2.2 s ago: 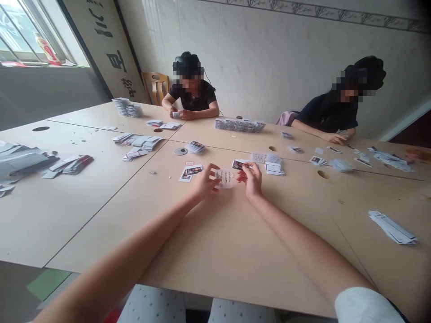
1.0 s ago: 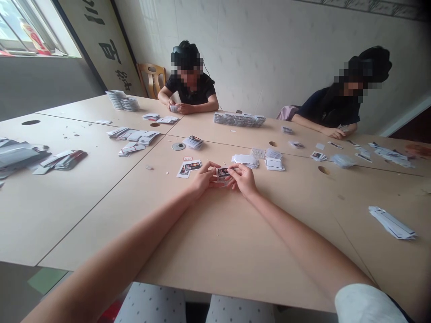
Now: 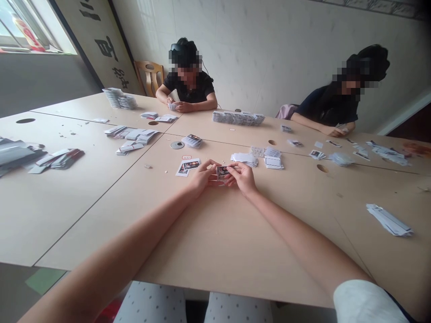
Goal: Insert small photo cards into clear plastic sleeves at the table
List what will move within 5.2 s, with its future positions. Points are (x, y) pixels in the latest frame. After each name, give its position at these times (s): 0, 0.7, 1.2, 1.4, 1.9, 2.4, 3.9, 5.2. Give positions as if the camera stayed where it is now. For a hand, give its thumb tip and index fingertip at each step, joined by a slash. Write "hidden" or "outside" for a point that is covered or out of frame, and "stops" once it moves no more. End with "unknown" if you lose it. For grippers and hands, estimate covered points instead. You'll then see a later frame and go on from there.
right hand: (227, 167)/(227, 167) (228, 167)/(228, 167) (227, 167)/(228, 168) (227, 167)/(229, 167) (227, 167)/(228, 168) (227, 167)/(229, 169) (234, 162)/(235, 165) (233, 162)/(235, 174)

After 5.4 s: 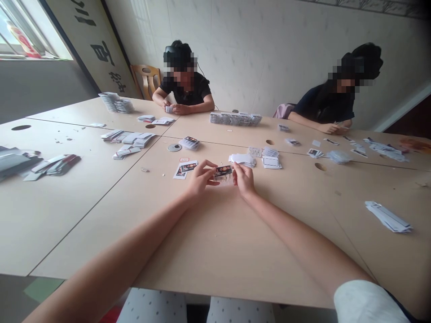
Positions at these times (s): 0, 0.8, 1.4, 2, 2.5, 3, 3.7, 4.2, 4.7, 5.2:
small dark photo card: (224, 170) (221, 170) (220, 171) (218, 172) (217, 173) (217, 174) (217, 175) (217, 175) (225, 169) (222, 170)
left hand: (219, 168)/(216, 170) (224, 175)/(219, 169) (221, 178)/(223, 167) (223, 178)/(221, 166) (224, 178)/(221, 167) (224, 178)/(221, 166) (223, 180)/(221, 166) (220, 180)/(218, 166) (222, 176)/(221, 166) (226, 171)/(218, 176)
right hand: (235, 161)/(233, 174) (227, 167)/(229, 173) (225, 168)/(228, 174) (225, 171)/(226, 176) (225, 172)/(224, 176) (224, 174)/(224, 179) (224, 175)/(223, 180) (225, 176)/(224, 181) (226, 171)/(231, 174) (222, 173)/(227, 176)

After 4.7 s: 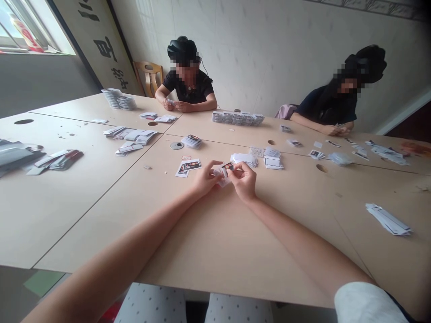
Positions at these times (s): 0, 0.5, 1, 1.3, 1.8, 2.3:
left hand: (224, 175)/(223, 165) (228, 170)/(220, 175) (225, 170)/(223, 173) (221, 170)/(218, 174) (225, 172)/(214, 173) (225, 177)/(221, 177)
right hand: (228, 170)/(233, 173) (225, 172)/(229, 175) (234, 165)/(237, 171) (235, 164)/(236, 176) (227, 169)/(233, 172) (222, 172)/(224, 173)

